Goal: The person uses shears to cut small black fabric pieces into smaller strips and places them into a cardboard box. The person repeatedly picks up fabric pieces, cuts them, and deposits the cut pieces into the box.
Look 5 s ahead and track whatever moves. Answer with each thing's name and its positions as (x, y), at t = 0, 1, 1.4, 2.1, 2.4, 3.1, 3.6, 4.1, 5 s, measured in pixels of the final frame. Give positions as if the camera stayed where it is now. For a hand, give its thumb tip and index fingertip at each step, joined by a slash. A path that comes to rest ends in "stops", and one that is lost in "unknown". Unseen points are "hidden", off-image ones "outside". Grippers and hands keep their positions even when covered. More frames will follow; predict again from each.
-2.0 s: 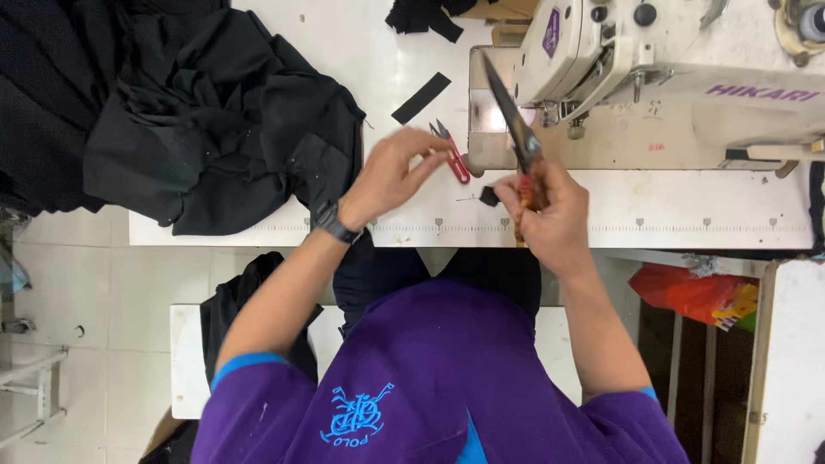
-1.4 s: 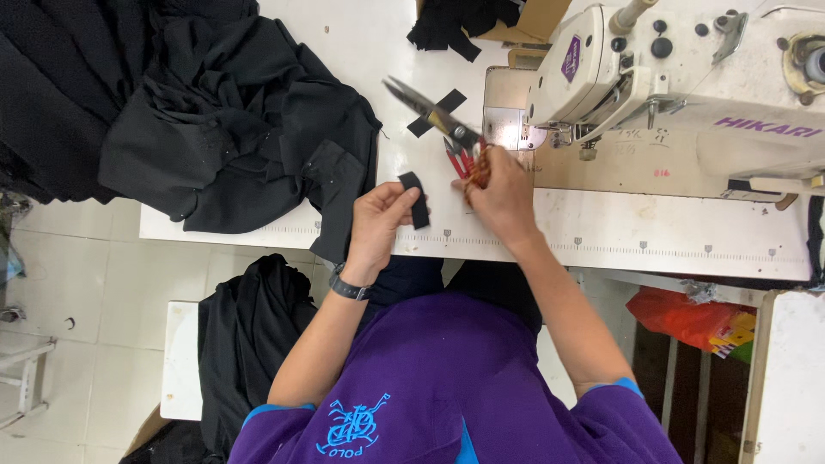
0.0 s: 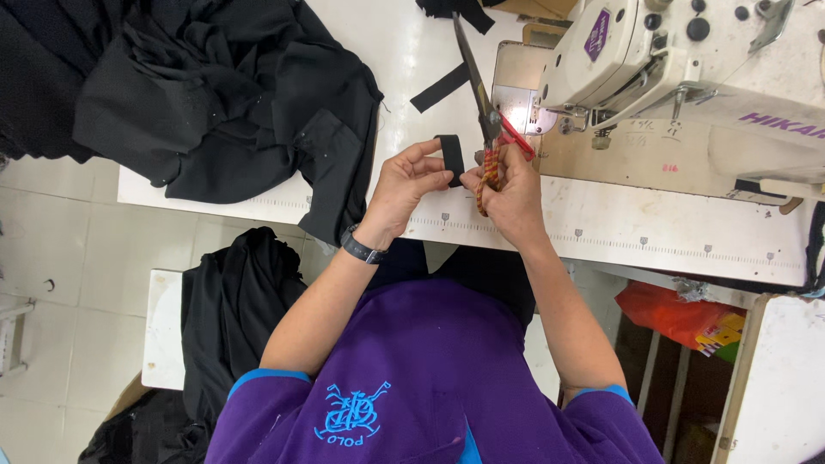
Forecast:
large shears with orange wrapped handles: (489, 125) (460, 205) (458, 201) (458, 212) (459, 217) (464, 226) (466, 231) (465, 231) (471, 149)
small black fabric piece: (451, 157) (438, 122) (438, 129) (440, 143) (441, 148) (444, 160) (446, 164) (440, 159) (441, 173)
left hand: (452, 177)/(446, 143) (439, 145)/(423, 97) (442, 151)/(423, 106) (442, 161)/(422, 119) (444, 167)/(426, 127) (440, 165)/(438, 144) (439, 163)/(440, 150) (433, 159)/(433, 146) (438, 205)/(433, 164)
right hand: (461, 173)/(482, 164) (455, 232)/(445, 237) (451, 227)/(452, 245) (450, 236)/(460, 263) (450, 240)/(461, 271) (457, 252)/(469, 283) (459, 258)/(474, 286) (466, 265)/(474, 283) (451, 197)/(460, 195)

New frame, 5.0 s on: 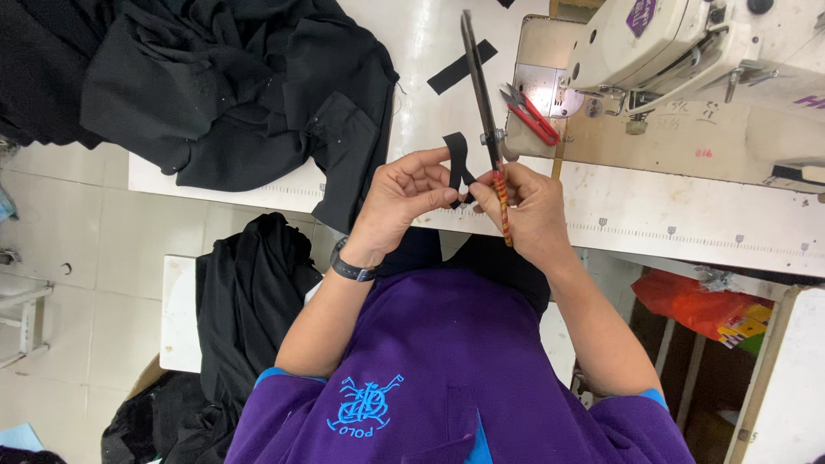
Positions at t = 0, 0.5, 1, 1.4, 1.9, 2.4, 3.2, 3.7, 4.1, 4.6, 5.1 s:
large shears with orange wrapped handles: (491, 137) (493, 132) (483, 147) (474, 174) (500, 168) (493, 135) (469, 226) (465, 217) (470, 199) stops
small black fabric piece: (459, 162) (470, 189) (475, 186) (474, 198) (481, 186) (484, 171) (440, 106) (463, 124) (462, 131) (464, 138) (465, 147)
left hand: (455, 196)/(450, 153) (456, 211)/(466, 173) (477, 207)/(480, 183) (468, 184)/(485, 185) (485, 178)/(490, 168) (478, 180)/(481, 171) (431, 108)/(429, 101) (457, 127)/(453, 115) (454, 135)/(449, 127) (459, 142)/(454, 135) (460, 142)/(456, 137)
right hand: (469, 187)/(479, 186) (481, 183)/(491, 186) (483, 184)/(511, 196) (493, 217)/(512, 213) (493, 210)/(507, 202) (487, 181)/(498, 183) (467, 263)/(453, 257) (461, 256)/(451, 255) (471, 238)/(449, 232) (470, 230)/(451, 225) (471, 230)/(457, 228)

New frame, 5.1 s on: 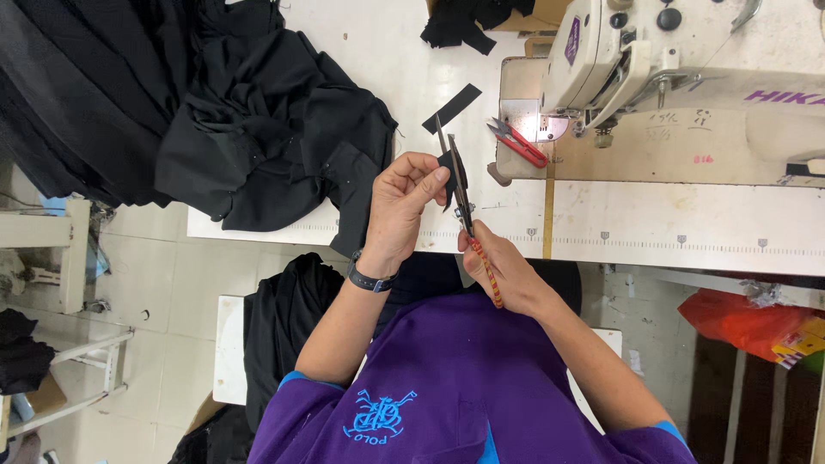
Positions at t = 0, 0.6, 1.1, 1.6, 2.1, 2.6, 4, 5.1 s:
large shears with orange wrapped handles: (465, 215) (468, 219) (466, 223) (487, 226) (478, 161) (488, 144) (563, 200) (514, 136)
red thread snips: (518, 143) (518, 143) (518, 143) (518, 143) (518, 143) (518, 143) (472, 160) (467, 164)
small black fabric piece: (449, 174) (447, 173) (448, 177) (427, 153) (463, 196) (458, 189) (440, 160) (440, 160)
small black fabric piece: (452, 108) (452, 108) (452, 108) (452, 108) (452, 108) (452, 108) (452, 108) (470, 197)
left hand: (443, 170)/(441, 167) (448, 173)/(444, 170) (447, 174)/(444, 172) (417, 157)/(412, 156) (463, 199)/(459, 193) (435, 171)/(433, 166) (467, 167)/(468, 158) (464, 204)/(454, 191)
right hand: (465, 248)/(459, 249) (464, 251)/(469, 264) (457, 257)/(468, 273) (479, 255)/(477, 266) (467, 207)/(477, 198) (477, 189)/(484, 188) (545, 233)/(551, 220) (476, 200)/(503, 191)

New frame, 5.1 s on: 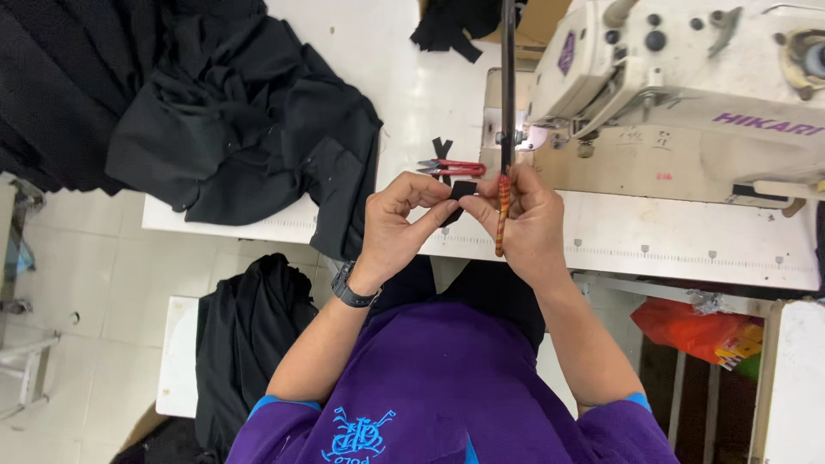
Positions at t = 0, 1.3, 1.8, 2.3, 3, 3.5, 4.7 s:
large shears with orange wrapped handles: (507, 139) (490, 205) (449, 235) (435, 228) (447, 253) (445, 252) (428, 238)
small black fabric piece: (458, 198) (431, 179) (429, 154) (417, 172) (423, 196) (416, 183) (399, 173)
left hand: (455, 204)/(447, 190) (417, 171)/(420, 165) (420, 159)/(419, 135) (408, 158)/(401, 135) (415, 185)/(413, 191) (406, 181)/(405, 180) (390, 168)/(387, 155)
right hand: (467, 201)/(492, 193) (480, 253)/(468, 249) (454, 278)/(430, 261) (433, 256)/(426, 255) (447, 278)/(440, 292) (446, 285)/(437, 282) (427, 272)/(420, 266)

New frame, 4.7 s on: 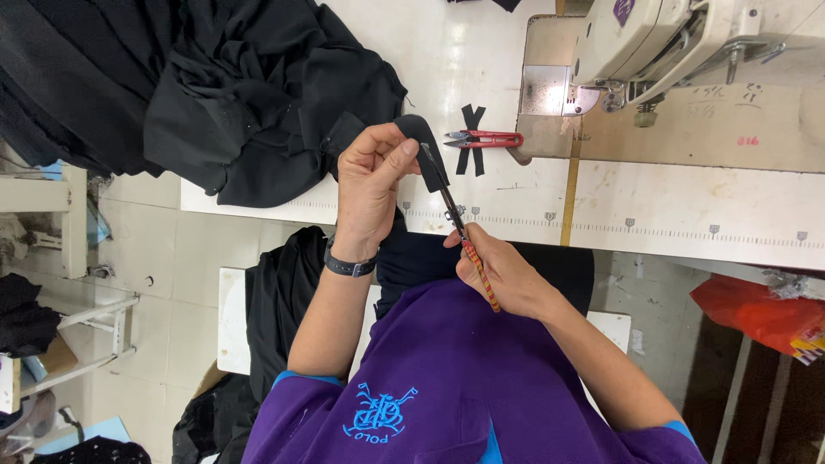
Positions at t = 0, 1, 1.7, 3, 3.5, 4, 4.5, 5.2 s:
large shears with orange wrapped handles: (456, 219) (458, 221) (459, 229) (494, 226) (492, 153) (505, 146) (473, 168) (485, 190)
small black fabric piece: (425, 148) (429, 150) (430, 156) (413, 142) (461, 184) (471, 198) (471, 208) (477, 208)
left hand: (412, 146)/(409, 132) (417, 150)/(410, 137) (415, 150)/(412, 139) (404, 148)/(402, 141) (452, 189)/(454, 178) (458, 205)/(458, 176) (462, 226)/(469, 187) (477, 189)/(490, 203)
right hand: (454, 257)/(448, 248) (453, 260)/(456, 257) (456, 269)/(471, 273) (489, 270)/(486, 264) (468, 208)/(473, 199) (493, 186)/(497, 187) (485, 205)/(500, 211) (493, 212)/(514, 216)

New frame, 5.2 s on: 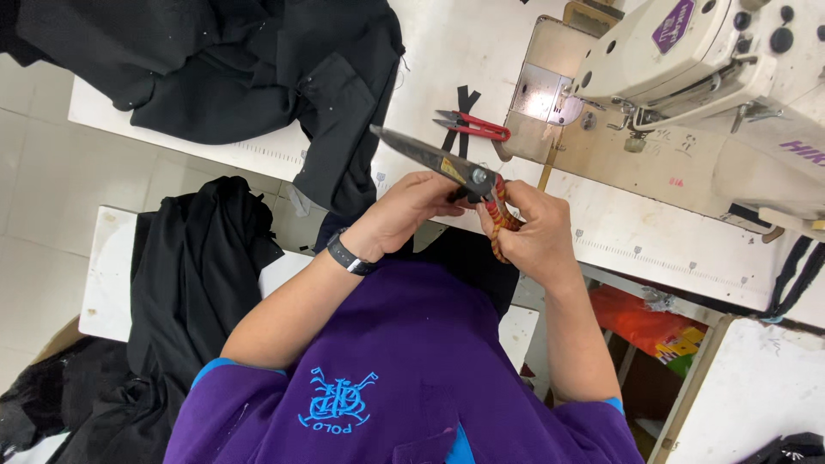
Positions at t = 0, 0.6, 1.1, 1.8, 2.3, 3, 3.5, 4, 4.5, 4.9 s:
large shears with orange wrapped handles: (473, 178) (492, 158) (467, 221) (458, 203) (458, 200) (455, 202) (449, 201) (473, 211) (500, 151) (520, 150)
small black fabric piece: (463, 195) (473, 172) (439, 93) (471, 141) (460, 147) (460, 149) (455, 149) (458, 120) (474, 190) (482, 178)
left hand: (469, 175)/(476, 192) (468, 170)/(468, 160) (438, 96)/(436, 80) (464, 138)/(462, 128) (455, 142)/(451, 135) (453, 147)/(449, 139) (452, 141)/(449, 135) (444, 107)/(440, 105) (472, 181)/(474, 168) (469, 169)/(472, 161)
right hand: (477, 202)/(497, 210) (484, 195)/(493, 199) (468, 265)/(445, 245) (455, 243)/(431, 230) (457, 239)/(438, 239) (451, 237)/(447, 251) (440, 236)/(443, 256) (470, 245)/(454, 257) (476, 202)/(483, 186) (486, 196)/(492, 196)

